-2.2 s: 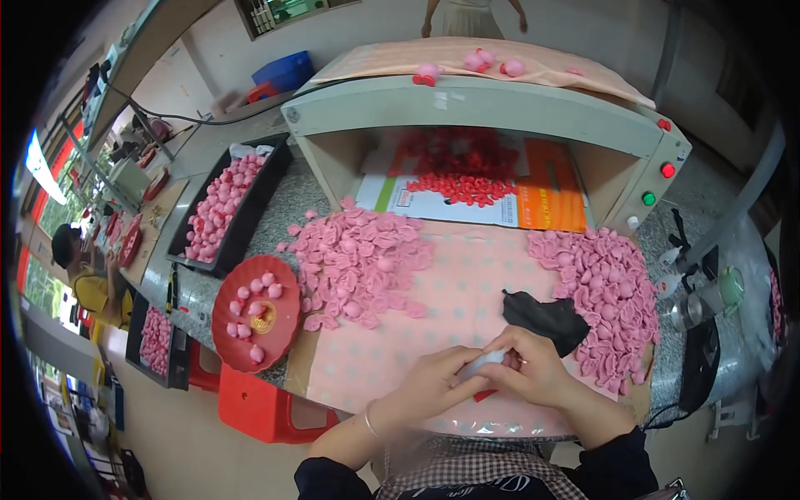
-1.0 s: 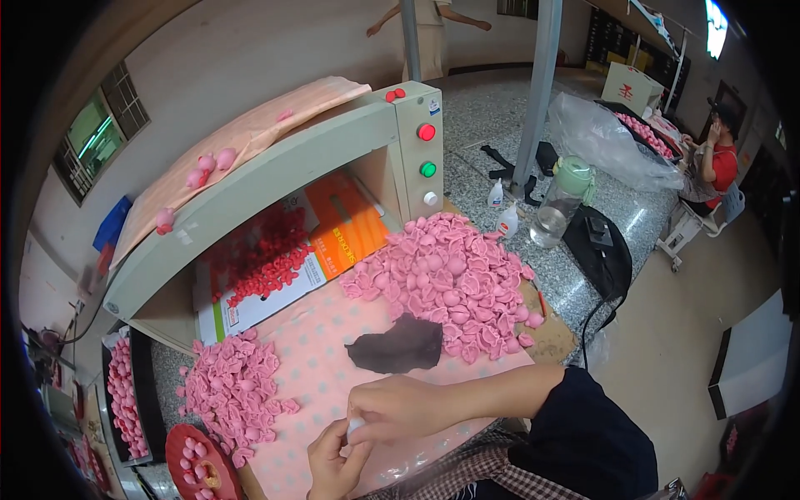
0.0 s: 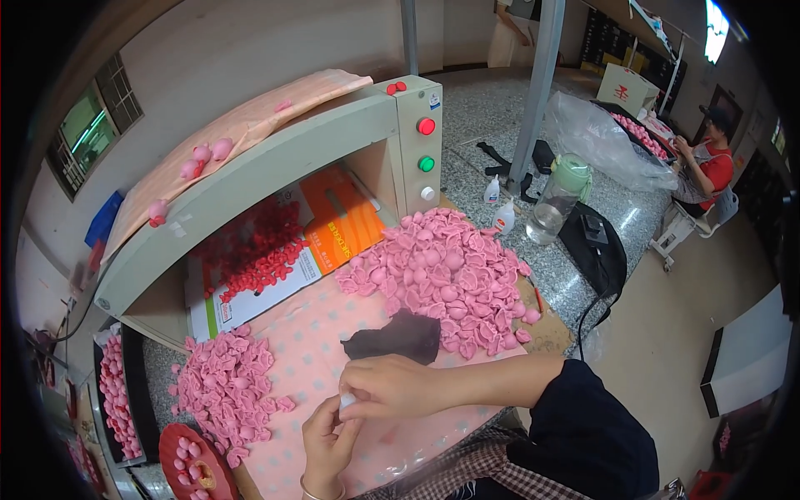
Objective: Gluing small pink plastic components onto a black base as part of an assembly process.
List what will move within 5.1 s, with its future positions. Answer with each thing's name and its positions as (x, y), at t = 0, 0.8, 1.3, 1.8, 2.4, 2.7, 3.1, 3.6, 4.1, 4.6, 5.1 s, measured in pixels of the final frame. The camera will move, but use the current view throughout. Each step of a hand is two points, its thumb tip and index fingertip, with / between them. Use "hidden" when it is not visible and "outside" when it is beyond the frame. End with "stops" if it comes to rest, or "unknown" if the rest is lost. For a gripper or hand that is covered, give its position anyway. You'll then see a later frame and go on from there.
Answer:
translucent white glue bottle: (346, 404) (266, 443) (263, 450) (264, 454) (272, 449) (272, 452) (282, 443) (286, 432) (315, 399) (292, 407) (287, 406)
white nozzle cap: hidden (357, 395) (360, 397) (363, 397) (365, 393) (367, 382) (378, 374) (396, 355) (389, 360) stops
white glue bottle with blue label: (492, 190) (492, 190) (492, 190) (492, 190) (492, 190) (492, 190) (492, 190) (492, 190) (492, 190) (487, 203) (485, 218)
left hand: (361, 420)/(353, 402) (282, 452)/(274, 433) (273, 460)/(269, 443) (275, 463)/(274, 445) (276, 459)/(272, 442) (278, 459)/(270, 443) (289, 450)/(281, 436) (292, 440)/(286, 424) (322, 409)/(315, 392) (301, 410)/(295, 397) (295, 414)/(290, 400)
right hand: (351, 419)/(354, 398) (264, 448)/(260, 435) (263, 452)/(258, 440) (264, 458)/(257, 450) (251, 430)/(253, 438) (260, 416)/(260, 427) (279, 414)/(281, 416) (314, 398)/(304, 384) (441, 208)/(444, 199) (445, 223)/(444, 208) (367, 285)/(365, 273)

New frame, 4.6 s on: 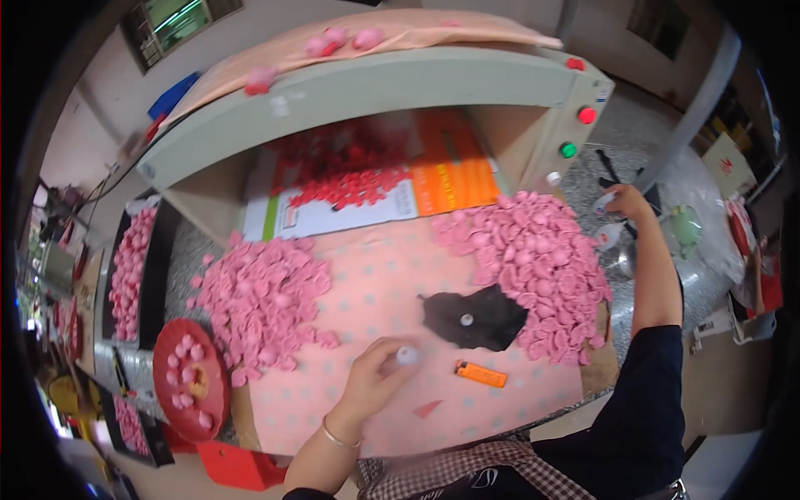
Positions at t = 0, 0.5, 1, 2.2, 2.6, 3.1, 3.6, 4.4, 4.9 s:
translucent white glue bottle: (405, 356) (390, 350) (360, 386) (342, 397) (341, 397) (337, 402) (348, 400) (424, 361) (384, 355)
white glue bottle with blue label: (605, 201) (600, 220) (493, 369) (441, 364) (441, 363) (442, 364) (449, 360) (595, 182) (592, 206)
left hand: (417, 365)/(414, 345) (398, 364)/(397, 344) (367, 397)/(365, 378) (345, 405)/(346, 386) (344, 407)/(345, 388) (341, 412)/(340, 392) (354, 411)/(356, 392) (434, 374)/(432, 350) (393, 367)/(390, 344)
right hand: (612, 207)/(612, 192) (573, 239)/(574, 225) (450, 398)/(444, 380) (373, 406)/(345, 386) (365, 413)/(345, 390) (366, 416)/(336, 394) (386, 413)/(365, 391) (601, 190)/(608, 175) (565, 210)/(570, 185)

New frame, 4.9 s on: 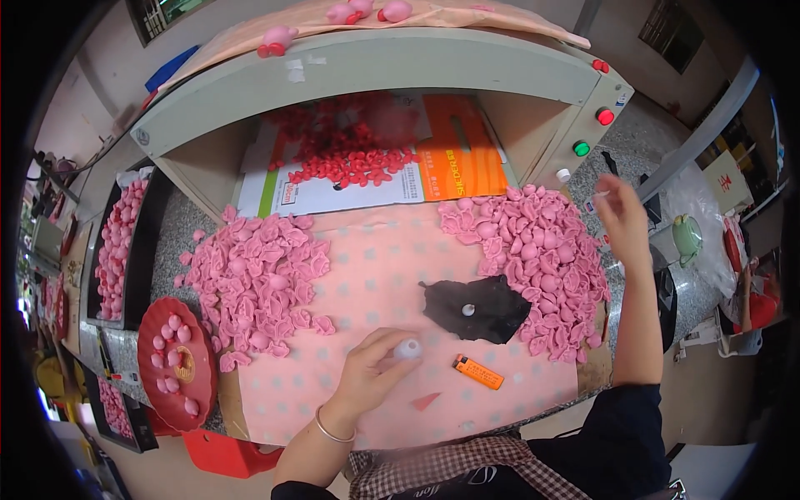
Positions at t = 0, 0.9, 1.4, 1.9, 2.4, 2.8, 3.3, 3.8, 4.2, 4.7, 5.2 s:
translucent white glue bottle: (408, 349) (366, 397) (315, 437) (275, 492) outside outside outside (315, 457) (350, 403) (364, 400) (348, 391)
white nozzle cap: (469, 309) (443, 347) (438, 352) (426, 364) (425, 383) (423, 383) (425, 379) (434, 350) (417, 335) (417, 331) (383, 321)
black cloth piece: (476, 307) (476, 307) (476, 307) (476, 307) (476, 307) (476, 307) (476, 307) (476, 307) (476, 307) (476, 307) (457, 311)
left hand: (416, 362)/(415, 337) (370, 410)/(371, 382) (325, 450)/(324, 424) outside/(276, 486) outside outside outside (327, 471)/(334, 444) (365, 417)/(354, 384) (376, 416)/(364, 382) (362, 403)/(354, 374)
right hand: (596, 208)/(602, 184) (380, 395)/(368, 370) (326, 439)/(315, 413) (283, 491)/(271, 465) outside outside outside (320, 464)/(309, 449) (367, 393)/(366, 376) (374, 391)/(378, 362) (439, 386)/(434, 354)

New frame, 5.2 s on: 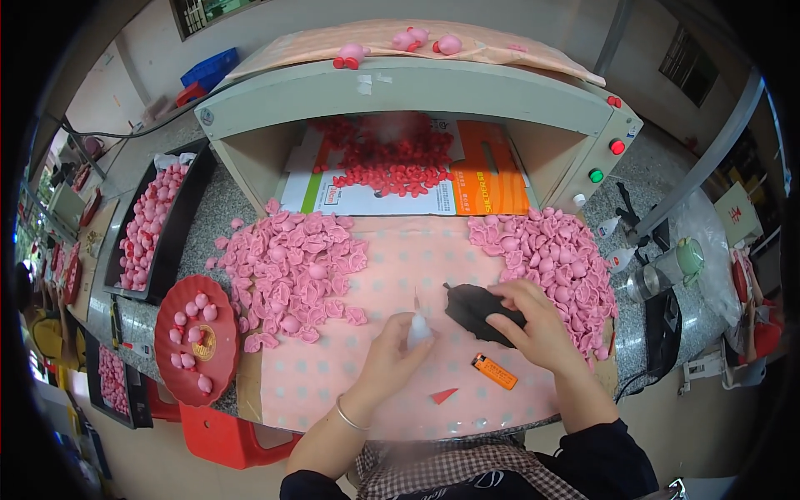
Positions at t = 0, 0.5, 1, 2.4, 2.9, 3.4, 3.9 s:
translucent white glue bottle: (418, 331) (432, 344) hidden (451, 350) (450, 340) (452, 345) (440, 349)
white nozzle cap: (418, 315) (441, 333) hidden hidden hidden hidden hidden
black cloth piece: (484, 312) (482, 289) (474, 310) (455, 306) stops
orange lighter: (495, 371) (495, 371) (495, 371) (486, 324) (467, 331) (468, 331) (475, 323)
left hand: (427, 342)/(424, 317) (443, 346)/(451, 335) (442, 335)/(446, 331) (465, 330)/(470, 327) (462, 324)/(467, 320) (464, 324)/(469, 323) (451, 329)/(457, 325)
right hand: (493, 324)/(493, 295) (507, 300)/(507, 299) (486, 299)/(486, 294) (498, 298)/(498, 296) (485, 288)/(482, 302) (491, 289)/(483, 302) (484, 298)/(484, 313)

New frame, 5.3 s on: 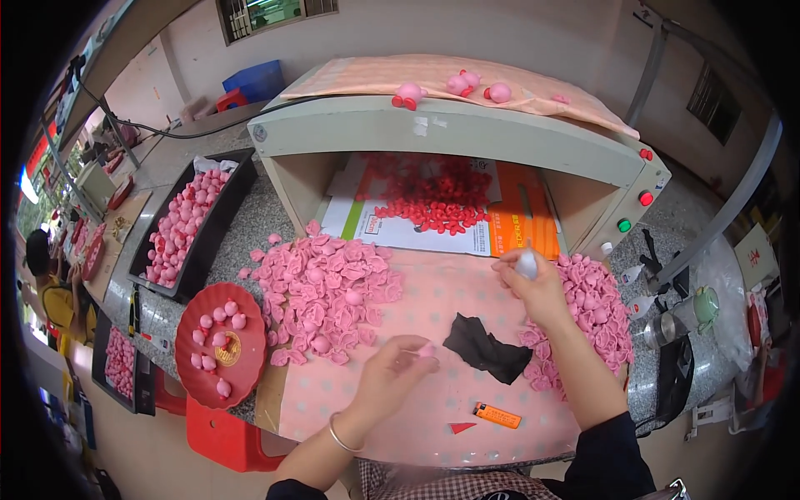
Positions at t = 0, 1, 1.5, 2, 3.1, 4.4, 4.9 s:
translucent white glue bottle: (528, 264) (483, 336) (499, 365) (490, 348) (492, 353) (542, 310) (576, 298)
white nozzle cap: (529, 251) (485, 327) (499, 363) (493, 343) (492, 347) (533, 301) (577, 294)
pink plastic shell: (426, 351) (411, 371) (465, 370) (458, 358) (459, 356) (469, 336) (482, 332)
small red plastic piece: hidden (461, 343) (475, 368) (465, 354) (464, 355) (462, 344) (477, 341)
left hand: (422, 361)/(425, 343) (410, 380)/(415, 363) (464, 383)/(471, 360) (464, 367)/(458, 356) (463, 362)/(467, 348) (447, 330)/(467, 322) (459, 328)/(479, 321)
right hand: (501, 270)/(502, 265) (459, 342)/(460, 331) (475, 375)/(478, 362) (470, 352)/(470, 351) (472, 365)/(470, 343) (544, 318)/(545, 300) (575, 317)/(579, 290)

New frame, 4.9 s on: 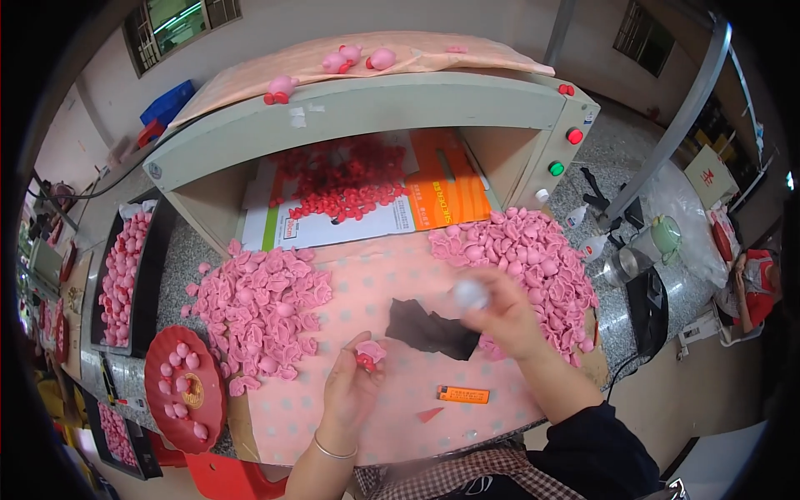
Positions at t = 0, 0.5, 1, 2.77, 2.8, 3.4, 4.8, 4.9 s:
translucent white glue bottle: (470, 295) (509, 275) (476, 282) (460, 303) (451, 306) (397, 346) (380, 352) (380, 353)
white nozzle cap: (476, 286) (536, 266) (501, 271) (489, 296) (477, 301) (407, 331) (360, 354) (360, 355)
pink plastic shell: (370, 351) (374, 359) (360, 356) (346, 357) (345, 352) (337, 359) (346, 355) (346, 356)
small red plastic piece: (366, 362) (370, 371) (355, 367) (343, 367) (342, 363) (335, 370) (343, 364) (343, 364)
left hand: (340, 353)/(366, 337) (341, 352)/(367, 334) (329, 356)/(354, 338) (316, 345)/(339, 329) (317, 349)/(340, 333) (310, 363)/(330, 343) (325, 356)/(349, 341) (324, 357)/(353, 345)
right hand: (471, 320)/(472, 283) (461, 325)/(459, 298) (444, 320)/(444, 289) (449, 315)/(449, 292) (443, 323)/(441, 302) (404, 357)/(394, 333) (376, 360)/(382, 339) (376, 361)/(382, 341)

